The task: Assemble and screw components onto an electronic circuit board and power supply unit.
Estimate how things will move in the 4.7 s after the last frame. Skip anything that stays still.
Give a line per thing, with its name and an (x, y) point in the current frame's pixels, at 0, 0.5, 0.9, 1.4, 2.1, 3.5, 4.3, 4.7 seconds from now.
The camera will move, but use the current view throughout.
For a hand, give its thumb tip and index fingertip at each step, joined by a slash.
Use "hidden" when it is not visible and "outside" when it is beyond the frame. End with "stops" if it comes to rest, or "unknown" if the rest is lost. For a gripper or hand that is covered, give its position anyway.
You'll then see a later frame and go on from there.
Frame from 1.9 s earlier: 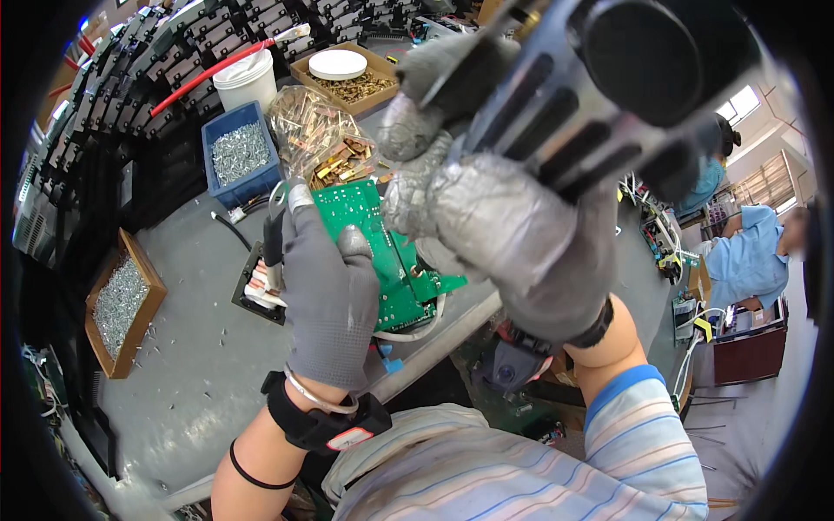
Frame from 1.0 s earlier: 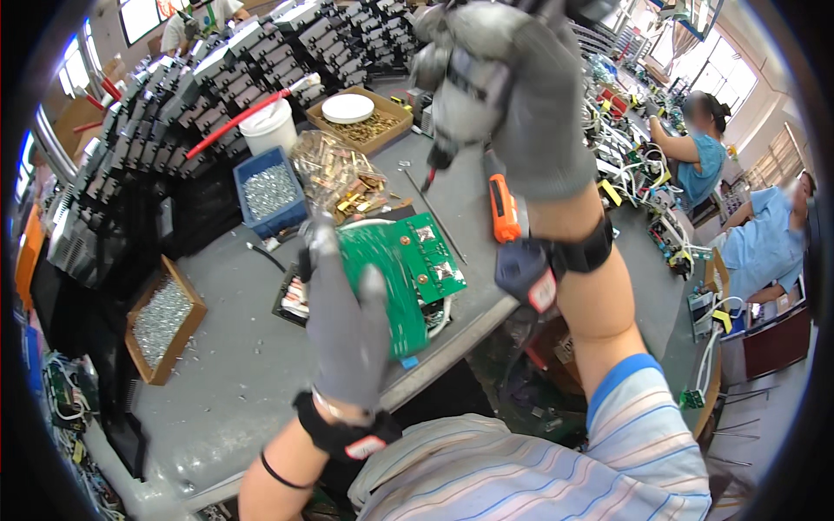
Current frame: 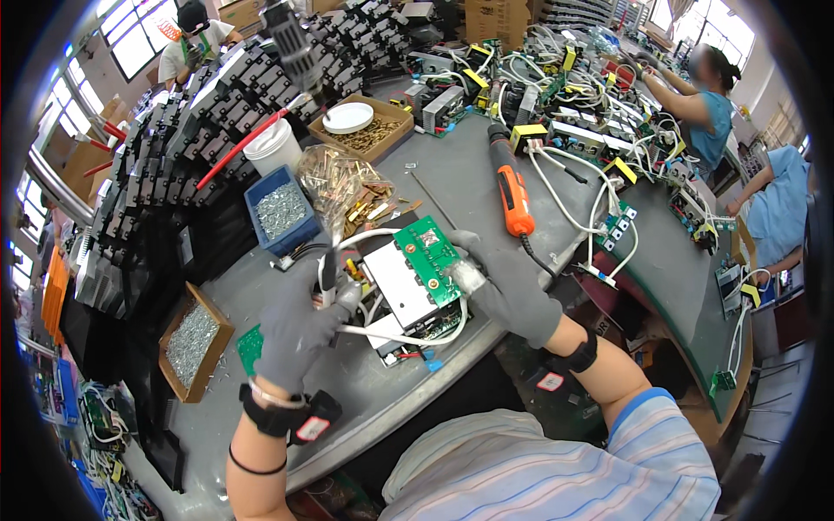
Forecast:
power supply assembly with green top board: (404, 287) (417, 299) outside hidden hidden hidden hidden hidden
orange electric screwdriver: (511, 189) (511, 189) (511, 189) (511, 189) (511, 189) (511, 189) (664, 266) (690, 269)
left hand: (358, 294)/(340, 276) (434, 258)/(395, 261) (132, 504)/(125, 471) unknown
right hand: (456, 267)/(455, 234) (464, 234)/(438, 218) (444, 297)/(406, 249) (336, 388)/(310, 360) (371, 493)/(327, 501) (414, 194)/(408, 188) (635, 291)/(649, 267) (658, 262)/(669, 239)

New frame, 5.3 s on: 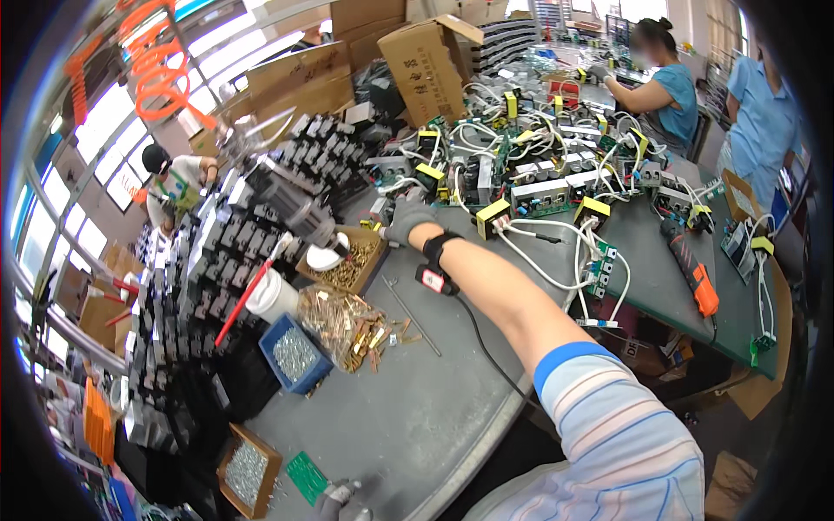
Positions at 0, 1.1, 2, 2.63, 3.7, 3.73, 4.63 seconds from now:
power supply board with silver heatsinks: (395, 208) (415, 222) (451, 322) (439, 329) (415, 437) (410, 441) (408, 437)
yellow transformer with white leads: (429, 176) (429, 176) (429, 176) (422, 228) (411, 293) (414, 289) (420, 303)
left hand: (363, 512)/(353, 489) (408, 300)/(402, 275) (426, 381)/(394, 333) (461, 342)/(430, 291) (425, 466)/(414, 420) (416, 469)/(396, 425) (343, 486)/(319, 469)
right hand: (384, 225)/(406, 197) (435, 218)/(437, 201) (463, 361)/(467, 327) (398, 237)/(411, 220) (410, 312)/(402, 258) (411, 310)/(405, 259) (451, 431)/(381, 378)

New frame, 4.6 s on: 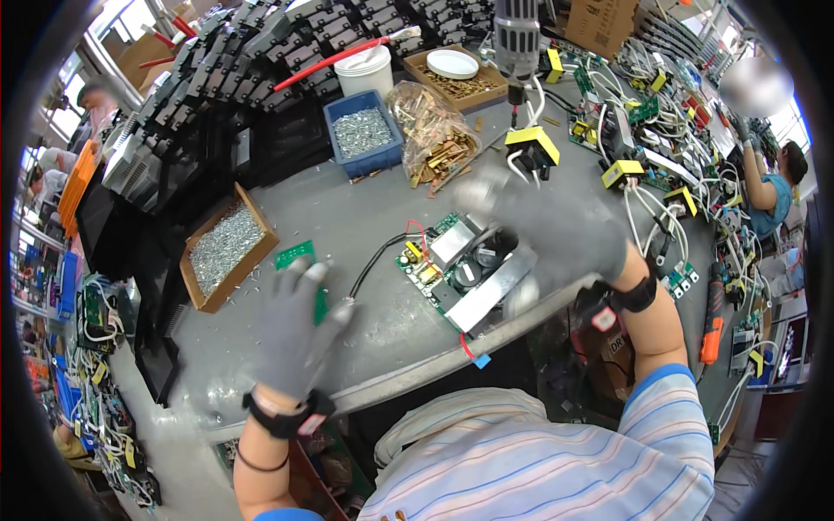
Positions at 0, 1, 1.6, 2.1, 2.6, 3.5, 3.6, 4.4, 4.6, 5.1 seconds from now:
power supply board with silver heatsinks: (469, 271) (469, 276) (452, 283) (501, 266) (473, 265) (432, 281) (431, 278) (413, 279) (413, 281) (395, 281)
black plastic base plate: (156, 280) (156, 280) (197, 154) (373, 302) (386, 276) (425, 293) (426, 292) (409, 290) (406, 293) (376, 296)
left hand: (340, 304)/(325, 269) (282, 322)/(288, 291) (199, 237)/(201, 216) (311, 290)/(316, 288) (426, 355)/(423, 307) (388, 349)/(369, 310) (393, 354)/(371, 310) (402, 347)/(374, 310) (398, 345)/(370, 310) (395, 344)/(363, 313)
right hand: (509, 290)/(477, 191) (515, 306)/(465, 264) (494, 291)/(439, 235) (535, 306)/(505, 215) (519, 288)/(487, 205) (465, 309)/(422, 225) (464, 308)/(422, 224) (453, 306)/(422, 220) (451, 306)/(424, 222) (442, 303)/(415, 222)

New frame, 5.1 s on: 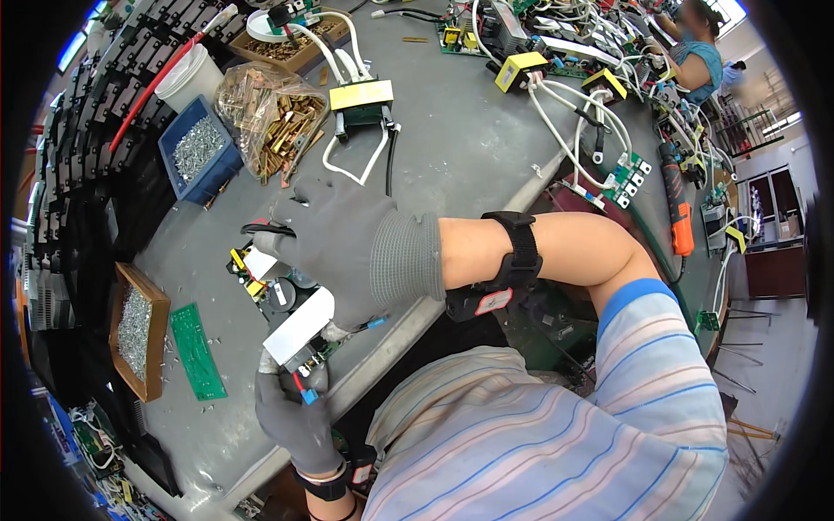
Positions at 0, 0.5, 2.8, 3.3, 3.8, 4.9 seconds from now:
grey pneumatic screwdriver: outside outside hidden hidden hidden (326, 42)
power supply board with silver heatsinks: (287, 297) (336, 271) (333, 250) (333, 250) (333, 250) (293, 262)
black plastic base plate: (287, 310) (308, 294) hidden hidden hidden (269, 253)
left hand: (318, 362)/(272, 343) (336, 365)/(292, 339) (223, 243)/(229, 231) (247, 214)/(239, 201) (300, 331)/(230, 291) (290, 292)/(255, 255)
right hand: (340, 305)/(271, 229) (345, 199)/(299, 86) unknown

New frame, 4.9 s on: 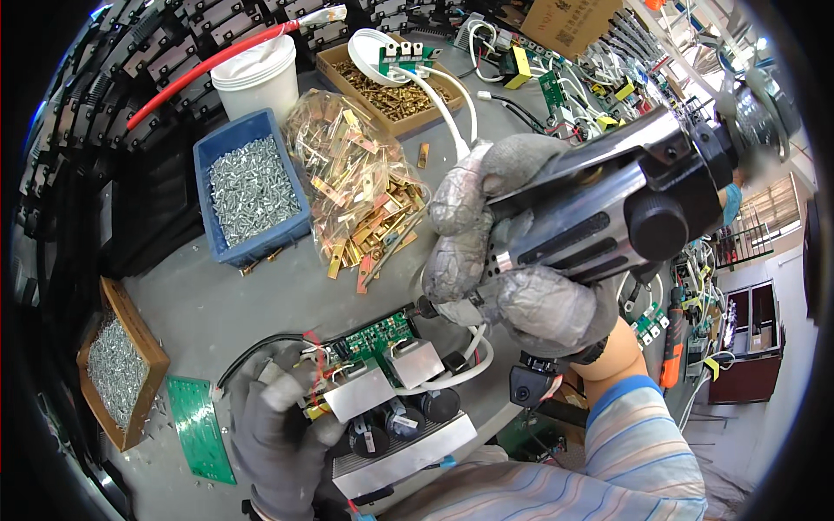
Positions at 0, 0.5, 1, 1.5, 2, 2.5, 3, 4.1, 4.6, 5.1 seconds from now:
grey pneumatic screwdriver: (573, 224) (549, 240) (514, 274) (518, 241) (613, 224) (568, 234) (585, 370) (706, 386) (653, 423) (627, 438)
left hand: (362, 422)/(316, 368) (352, 414)/(323, 371) (353, 408)/(332, 372) (350, 396)/(327, 362) (218, 437)/(210, 430) (168, 393)/(160, 387) (277, 470)/(239, 458) (393, 508)/(285, 455) (391, 467)/(324, 442) (403, 466)/(319, 438)
right hand: (502, 287)/(467, 158) (472, 286)/(442, 160) (435, 323)/(410, 191) (452, 280)/(429, 173) (610, 281)/(601, 187) (574, 310)/(558, 204) (565, 464)/(541, 296) (780, 385)/(782, 286) (592, 480)/(598, 356) (572, 472)/(608, 395)

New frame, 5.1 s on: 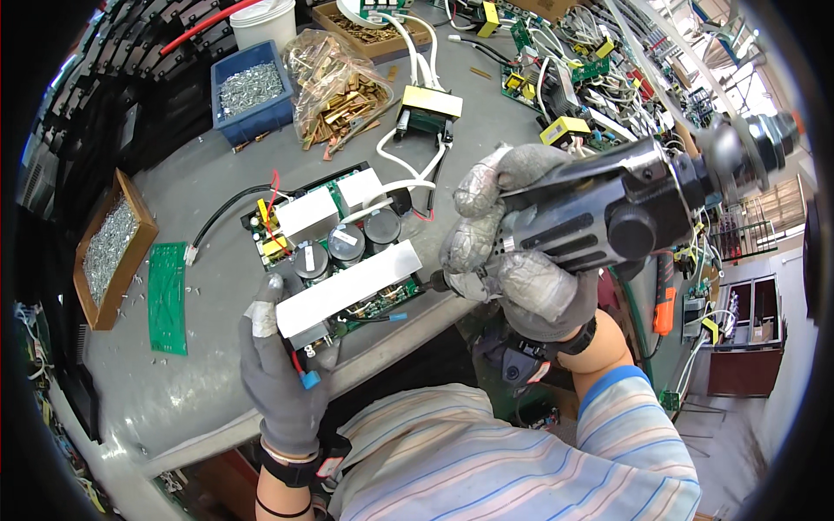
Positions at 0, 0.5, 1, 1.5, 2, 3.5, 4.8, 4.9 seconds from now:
grey pneumatic screwdriver: (567, 221) (557, 267) (548, 248) (576, 262) (582, 275) (589, 197) (336, 81) (301, 76)
power supply board with silver heatsinks: (336, 258) (328, 257) (327, 257) (319, 256) (322, 253) (260, 263) (188, 263) (188, 263)
black plastic base plate: (336, 264) (327, 265) (326, 265) (318, 264) (322, 260) (259, 270) (187, 273) (187, 273)
left hand: (350, 339)/(267, 283) (336, 331)/(276, 282) (335, 336)/(285, 280) (333, 328)/(286, 289) (325, 328)/(281, 290) (339, 330)/(295, 283) (149, 315)/(134, 310) (172, 322)/(148, 311)
right hand: (509, 280)/(517, 154) (448, 312)/(459, 211) (466, 293)/(500, 183) (507, 289)/(521, 162) (520, 304)/(528, 186) (607, 197)/(515, 137) (296, 172)/(295, 36) (244, 228)/(252, 62)

